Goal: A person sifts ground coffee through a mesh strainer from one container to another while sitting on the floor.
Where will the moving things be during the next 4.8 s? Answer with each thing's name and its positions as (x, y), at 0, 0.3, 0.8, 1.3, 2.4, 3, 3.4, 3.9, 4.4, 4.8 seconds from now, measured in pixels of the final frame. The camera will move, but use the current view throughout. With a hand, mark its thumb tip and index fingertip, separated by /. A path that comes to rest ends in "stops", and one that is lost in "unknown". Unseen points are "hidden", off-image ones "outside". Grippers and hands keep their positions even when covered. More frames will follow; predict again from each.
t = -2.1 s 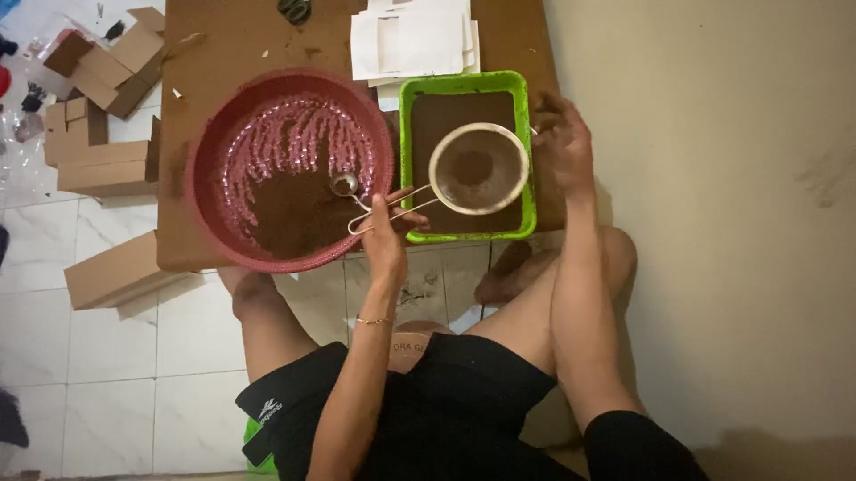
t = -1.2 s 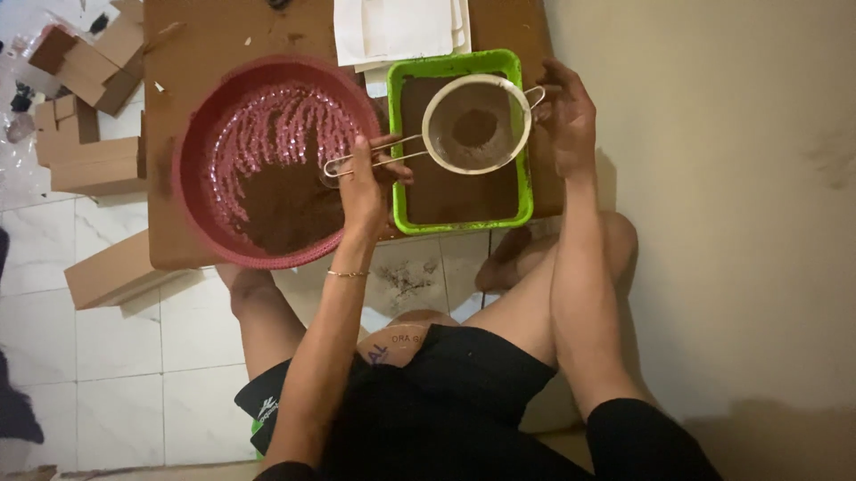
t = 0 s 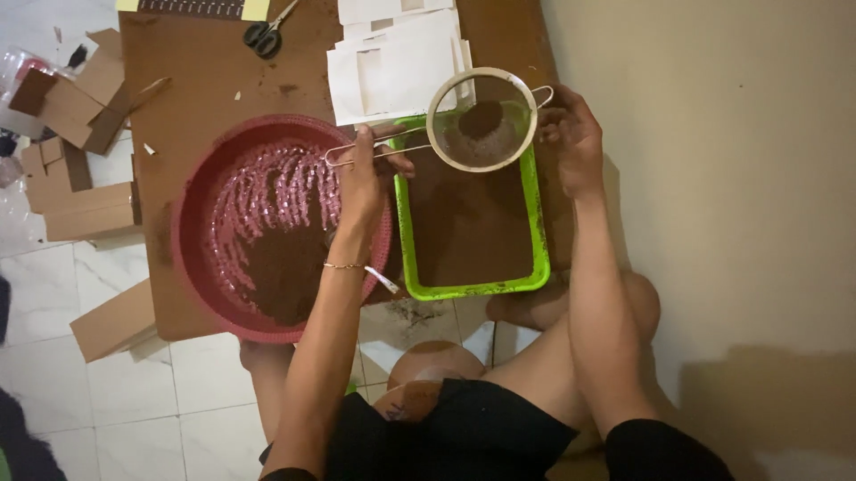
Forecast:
metal mesh strainer: (481, 120) (495, 134) (455, 140) (441, 157) (410, 163) (408, 177) (418, 183) (417, 175) (418, 184) (418, 173)
left hand: (361, 126)/(403, 126) (377, 124)/(417, 130) (337, 135)/(379, 140) (327, 155)/(368, 155) (296, 170)/(337, 180) (302, 180)/(345, 202) (302, 188)/(350, 195) (305, 187)/(347, 192) (303, 181)/(348, 203) (310, 187)/(346, 196)
right hand: (547, 126)/(550, 87) (557, 128)/(556, 88) (526, 121)/(530, 84) (509, 115)/(509, 81) (473, 148)/(481, 90) (466, 169)/(473, 103) (467, 185)/(469, 112) (468, 183)/(471, 112) (475, 180)/(473, 111) (475, 181)/(477, 101)

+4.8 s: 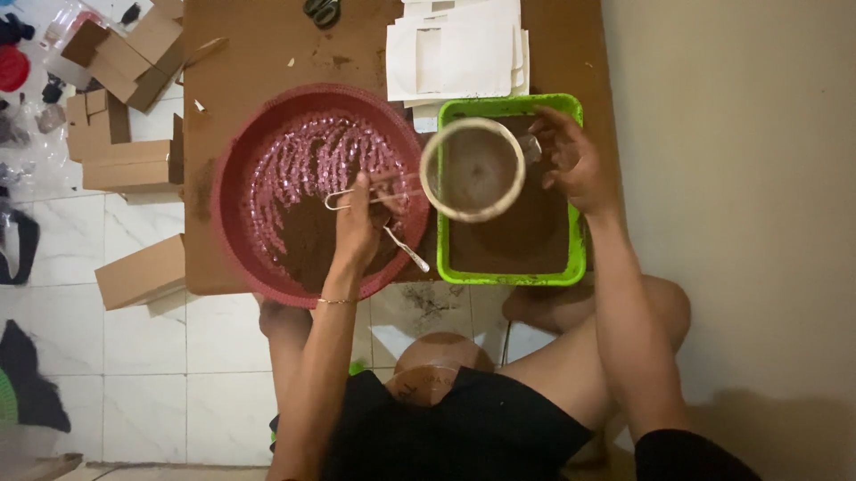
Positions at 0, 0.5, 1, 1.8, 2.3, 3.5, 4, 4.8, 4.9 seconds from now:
metal mesh strainer: (472, 170) (451, 171) (259, 214) (243, 199) (235, 198) (263, 200) (254, 191) stops
metal spoon: (400, 244) (400, 244) (400, 244) (392, 213) (392, 229) (312, 190) (396, 178) (401, 205) (397, 221)
left hand: (364, 170)/(396, 184) (335, 189)/(371, 188) (225, 294)/(181, 287) (171, 263)/(204, 237) (155, 268)/(195, 238) (179, 252)/(223, 227) (174, 252)/(214, 226) (162, 255)/(206, 226) (163, 253)/(207, 226)
right hand: (527, 185)/(538, 105) (560, 169)/(555, 101) (461, 187)/(463, 144) (412, 234)/(432, 221) (418, 246)/(427, 238) (364, 219)/(348, 204) (427, 202)/(425, 188) (434, 217)/(432, 210) (428, 235)/(433, 227)

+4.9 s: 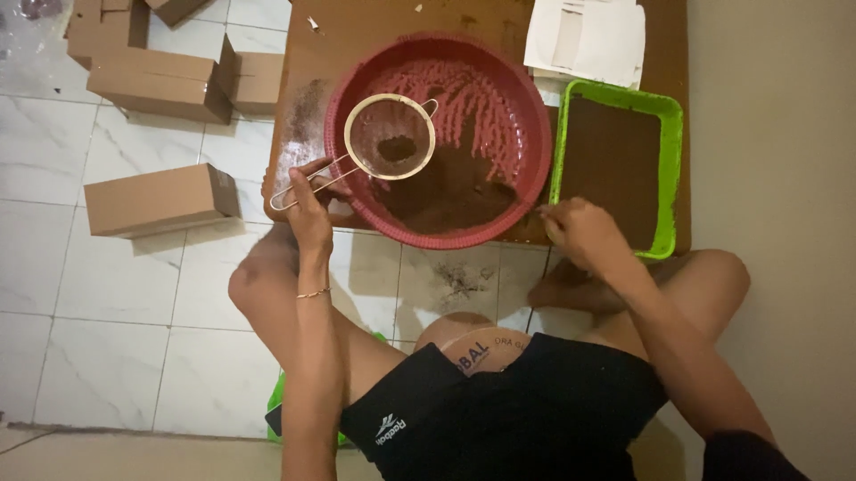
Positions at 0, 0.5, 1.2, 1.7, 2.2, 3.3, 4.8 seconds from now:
metal mesh strainer: (389, 136) (394, 137) (391, 136) (397, 138) (383, 132) (384, 130) (374, 121)
metal spoon: (523, 202) (491, 221) (518, 201) (531, 184) (518, 201) (514, 97) (472, 89)
left hand: (286, 172)/(328, 157) (288, 172)/(331, 157) (284, 173)/(328, 156) (291, 171)/(332, 158) (279, 172)/(318, 156) (279, 169)/(322, 155) (270, 162)/(313, 146)
right hand: (546, 221)/(544, 216) (504, 230)/(502, 228) (533, 213)/(526, 209) (548, 208)/(547, 202) (541, 215)/(536, 208) (527, 115)/(523, 106) (498, 115)/(488, 106)

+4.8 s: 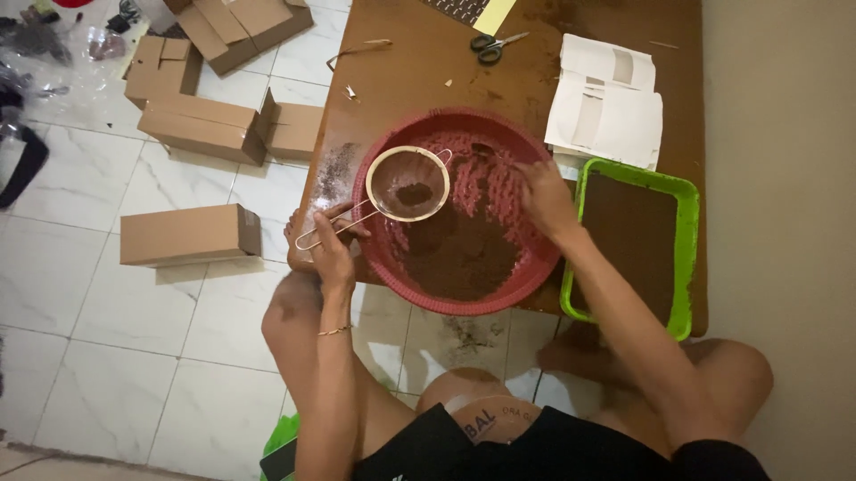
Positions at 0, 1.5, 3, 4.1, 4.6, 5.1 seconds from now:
metal mesh strainer: (408, 183) (389, 171) (407, 188) (431, 208) (449, 229) (420, 194)
metal spoon: (500, 158) (467, 175) (500, 149) (496, 183) (519, 163) (509, 225)
left hand: (309, 215)/(349, 201) (276, 220)/(320, 198) (308, 213)/(342, 204) (316, 217)/(357, 212) (345, 219)/(384, 228) (303, 219)/(343, 208)
right hand: (523, 181)/(514, 172) (476, 193)/(468, 187) (530, 180)/(520, 167) (519, 199)/(510, 187) (548, 192)/(537, 172) (550, 248)/(536, 241)

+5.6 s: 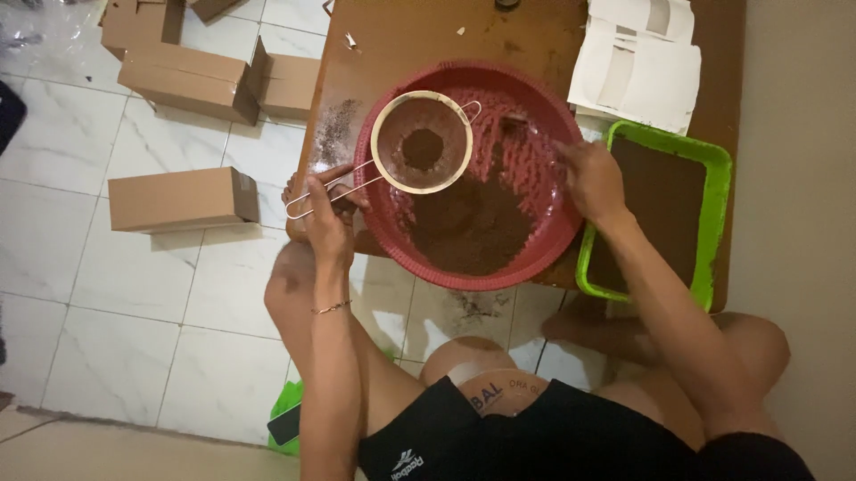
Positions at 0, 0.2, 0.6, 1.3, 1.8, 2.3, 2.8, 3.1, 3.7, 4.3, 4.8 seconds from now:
metal mesh strainer: (421, 142) (423, 142) (427, 146) (428, 145) (426, 150) (427, 151) (431, 153) (431, 154) (433, 156) (424, 153) (415, 160)
metal spoon: (535, 135) (531, 198) (549, 130) (556, 132) (551, 152) (548, 214) (563, 175) (569, 200) (547, 225) (580, 233) (580, 233)
left hand: (305, 181)/(345, 163) (304, 178)/(344, 161) (309, 178)/(350, 162) (312, 173)/(353, 162) (310, 176)/(349, 164) (313, 175)/(351, 164) (317, 173)/(360, 163) (317, 173)/(360, 163) (319, 171)/(363, 162) (312, 171)/(354, 167) (305, 182)/(344, 173)
right hand: (568, 160)/(552, 150) (578, 218)/(559, 205) (581, 157)/(566, 141) (584, 158)/(568, 143) (587, 181)/(572, 164) (590, 242)/(572, 225) (589, 199)/(573, 189) (596, 228)/(585, 210) (566, 240)/(575, 222) (635, 283)/(610, 216) (678, 306)/(662, 212)

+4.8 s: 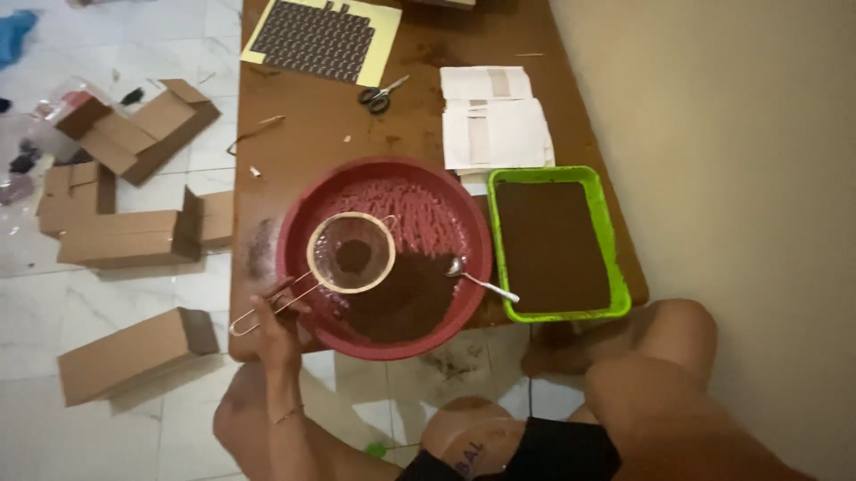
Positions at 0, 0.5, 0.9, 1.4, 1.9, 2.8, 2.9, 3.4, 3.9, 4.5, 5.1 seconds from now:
metal mesh strainer: (350, 251) (353, 250) (343, 247) (342, 241) (327, 252) (516, 214) (528, 218) (571, 219) (569, 221) (579, 216) (558, 188)
metal spoon: (481, 282) (481, 282) (481, 282) (478, 286) (467, 290) (498, 304) stops
left hand: (251, 299)/(289, 280) (253, 296)/(292, 278) (241, 302)/(277, 277) (234, 305)/(273, 279) (230, 312)/(269, 300) (414, 223)/(447, 242) (424, 220)/(454, 226) (476, 198)/(501, 210) (476, 200)/(498, 211) (488, 182)/(508, 198) (464, 168)/(488, 180)
right hand: (544, 328)/(493, 260) (526, 382)/(446, 308) (502, 312)/(509, 279) (511, 301)/(513, 295) (491, 310)/(495, 280) (557, 235)/(559, 187) (575, 235)/(568, 184) (638, 224)/(609, 176) (619, 223)/(612, 182) (644, 217)/(622, 178) (622, 197)/(603, 166)

